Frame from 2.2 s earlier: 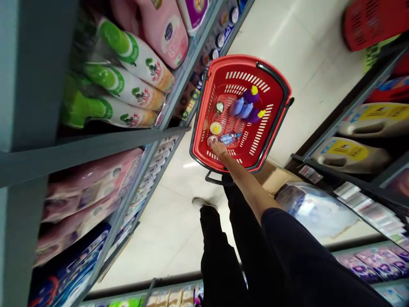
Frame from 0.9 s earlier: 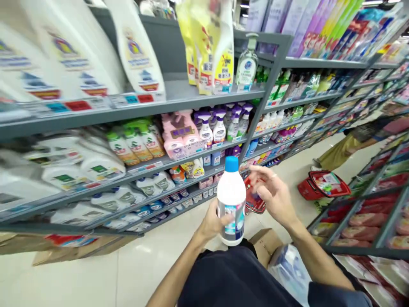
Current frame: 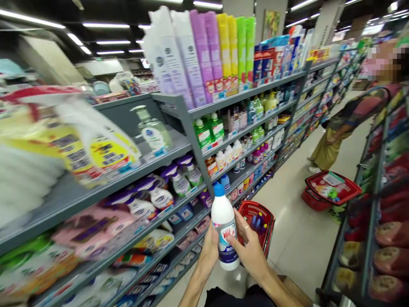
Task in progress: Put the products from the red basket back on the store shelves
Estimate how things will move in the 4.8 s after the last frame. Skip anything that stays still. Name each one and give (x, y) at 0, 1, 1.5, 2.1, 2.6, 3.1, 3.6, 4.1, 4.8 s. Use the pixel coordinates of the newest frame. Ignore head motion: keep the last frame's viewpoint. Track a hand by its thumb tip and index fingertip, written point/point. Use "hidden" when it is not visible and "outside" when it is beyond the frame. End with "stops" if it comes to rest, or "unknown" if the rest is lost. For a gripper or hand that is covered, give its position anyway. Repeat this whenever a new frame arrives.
white bleach bottle with blue cap: (225, 229) (270, 158) (266, 162) (247, 161) (243, 164) stops
left hand: (224, 222)/(226, 211) (271, 157)/(266, 156) (271, 166)/(261, 163) (251, 165)/(243, 161) (246, 167)/(238, 165) (247, 167)/(240, 165) (245, 172)/(242, 172) (248, 173)/(246, 173) (248, 173)/(247, 174)
right hand: (227, 236)/(234, 209) (273, 151)/(267, 149) (270, 164)/(263, 158) (251, 164)/(246, 158) (247, 165)/(242, 161) (246, 165)/(241, 161) (251, 165)/(249, 163) (252, 168)/(252, 169) (252, 168)/(251, 170)

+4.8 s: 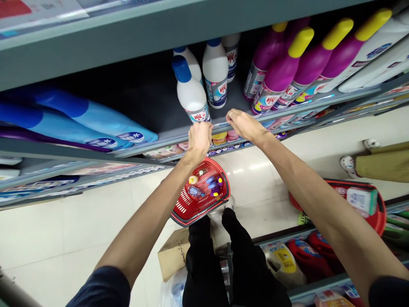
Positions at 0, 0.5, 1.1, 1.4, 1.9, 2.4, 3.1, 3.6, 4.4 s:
white bleach bottle with blue cap: (192, 95) (195, 98) (206, 107) stops
purple cleaner bottle with yellow cap: (214, 190) (214, 190) (214, 190) (214, 190) (207, 191) (204, 194) outside hidden hidden
left hand: (212, 127)/(212, 128) (206, 120)/(187, 108) (188, 146)/(178, 134) (184, 235)/(183, 238) (180, 239)/(182, 242) (180, 239)/(181, 245) outside unknown
right hand: (229, 121)/(227, 123) (216, 100)/(219, 93) (219, 139)/(222, 123) (213, 197)/(211, 197) (207, 200)/(209, 196) (204, 202)/(206, 197) unknown

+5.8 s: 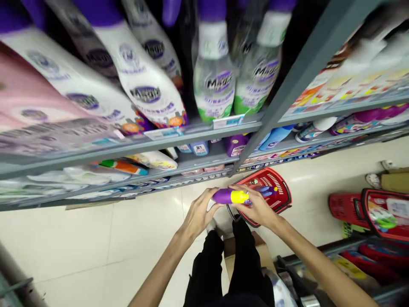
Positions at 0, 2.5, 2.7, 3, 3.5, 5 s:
purple cleaner bottle with yellow cap: (229, 197) (215, 141) stops
left hand: (221, 204)/(222, 189) (210, 143)/(210, 133) (212, 141)/(212, 132) (214, 154)/(213, 150) (213, 162)/(213, 161) (220, 223)/(218, 226)

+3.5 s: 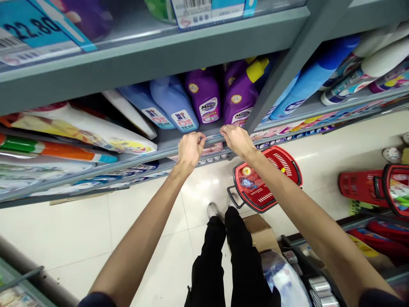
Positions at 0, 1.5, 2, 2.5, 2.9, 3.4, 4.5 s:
purple cleaner bottle with yellow cap: (279, 173) (279, 173) (280, 170) (291, 172) outside hidden hidden
left hand: (204, 139)/(205, 137) (219, 216)/(218, 219) unknown
right hand: (224, 133)/(220, 134) (258, 199)/(258, 200) (280, 174)/(284, 173) (292, 177)/(293, 177) outside unknown

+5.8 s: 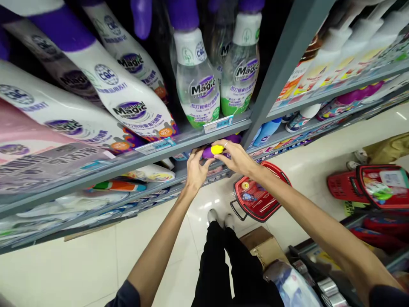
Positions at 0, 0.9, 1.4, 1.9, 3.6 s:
left hand: (214, 157)/(211, 148) (210, 152)/(207, 149) (212, 154)/(208, 149) (211, 156)/(207, 150) (216, 192)/(214, 191)
right hand: (215, 156)/(212, 146) (220, 160)/(221, 152) (216, 160)/(220, 149) (221, 161)/(220, 153) (246, 180)/(245, 175)

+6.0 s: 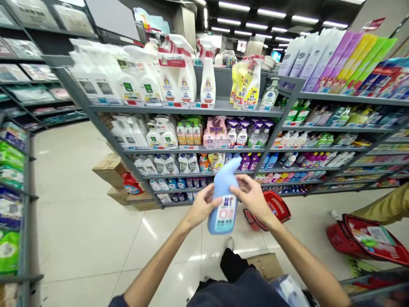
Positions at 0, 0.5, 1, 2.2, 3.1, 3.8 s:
light blue angled-neck cleaner bottle: (224, 200) (196, 188) (262, 195) (245, 165) (239, 160) (237, 161)
left hand: (223, 199)/(223, 187) (186, 178)/(196, 182) (261, 186)/(256, 180) (245, 170)/(243, 167) (238, 164)/(236, 161) (235, 166)/(234, 164)
right hand: (230, 189)/(231, 180) (219, 221)/(213, 196) (277, 230)/(261, 212) (247, 163)/(245, 161) (242, 161)/(241, 159) (239, 170)/(241, 166)

